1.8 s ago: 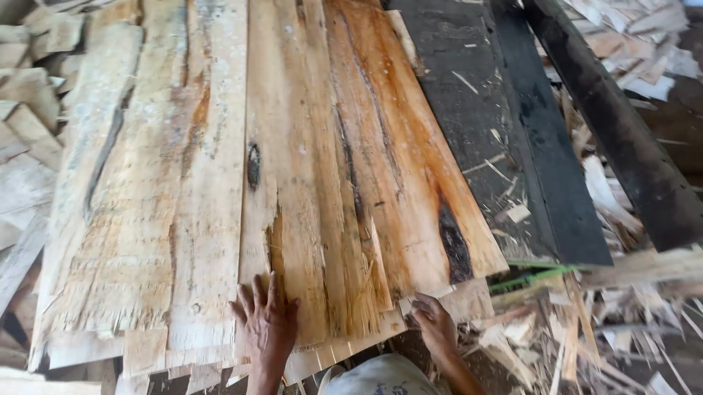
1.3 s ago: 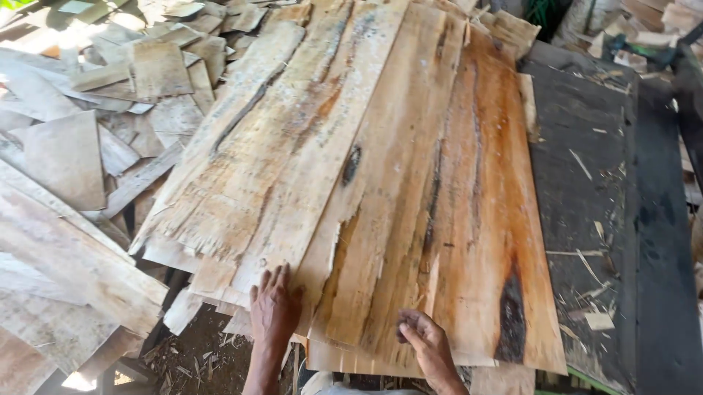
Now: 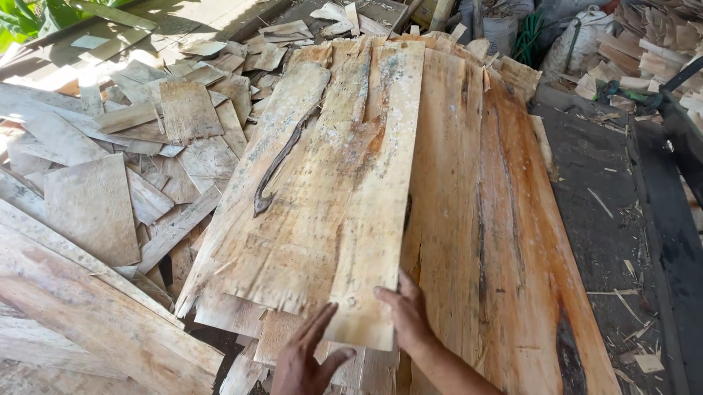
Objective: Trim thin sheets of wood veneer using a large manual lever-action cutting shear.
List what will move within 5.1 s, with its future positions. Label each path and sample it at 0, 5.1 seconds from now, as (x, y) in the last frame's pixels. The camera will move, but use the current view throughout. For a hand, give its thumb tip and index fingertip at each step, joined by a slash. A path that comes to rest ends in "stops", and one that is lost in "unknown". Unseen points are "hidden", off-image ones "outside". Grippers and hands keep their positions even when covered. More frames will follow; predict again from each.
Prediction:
narrow pale veneer strip: (381, 181) (515, 202)
wide speckled veneer sheet: (311, 176) (359, 208)
right hand: (376, 290)/(381, 264) (604, 297)/(588, 285)

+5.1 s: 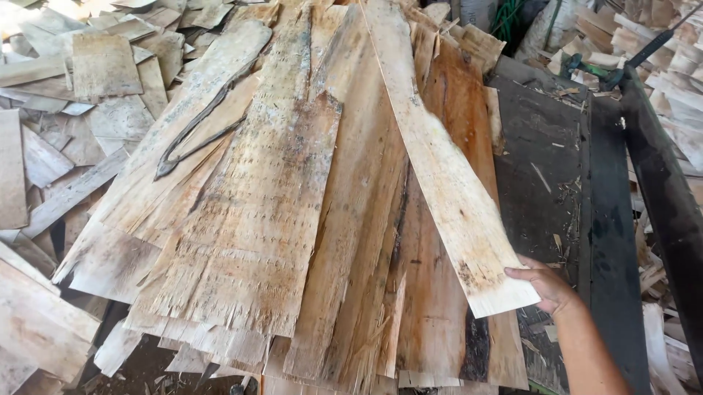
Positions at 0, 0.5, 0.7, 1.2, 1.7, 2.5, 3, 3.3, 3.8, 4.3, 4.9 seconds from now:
narrow pale veneer strip: (443, 173) (442, 167) (440, 177) (459, 264) (564, 279) (633, 314) (616, 304) (615, 297) (638, 296) (663, 299) (659, 283)
green shear lever with blade: (670, 208) (670, 208) (670, 208) (670, 208) (670, 208) (670, 208) outside outside outside outside outside
right hand: (509, 269)/(501, 258) (510, 274)/(506, 263) (505, 281)/(498, 266) outside outside outside outside outside outside outside outside

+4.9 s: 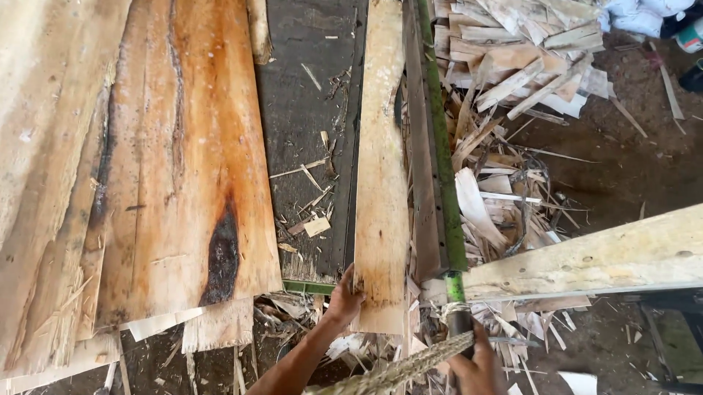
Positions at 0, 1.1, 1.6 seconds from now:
narrow pale veneer strip: (381, 148) (386, 131) (383, 132)
green shear lever with blade: (436, 143) (438, 149) (426, 162)
braided rope: (406, 368) (428, 379) (376, 372)
left hand: (365, 295)/(354, 264) (363, 236)/(359, 212) (364, 230)/(364, 208)
right hand: (448, 341)/(454, 322) (442, 353)/(459, 332) (424, 351)/(441, 323)

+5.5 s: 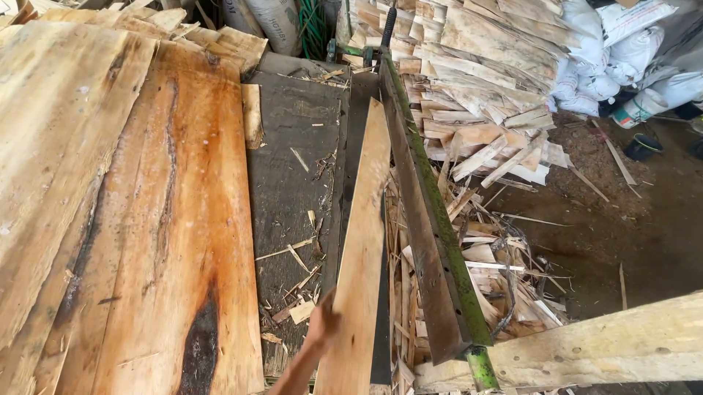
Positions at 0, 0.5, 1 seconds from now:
narrow pale veneer strip: (365, 236) (329, 254) (333, 265)
left hand: (330, 318)/(332, 286) (312, 350)/(311, 317) (324, 333)/(324, 319)

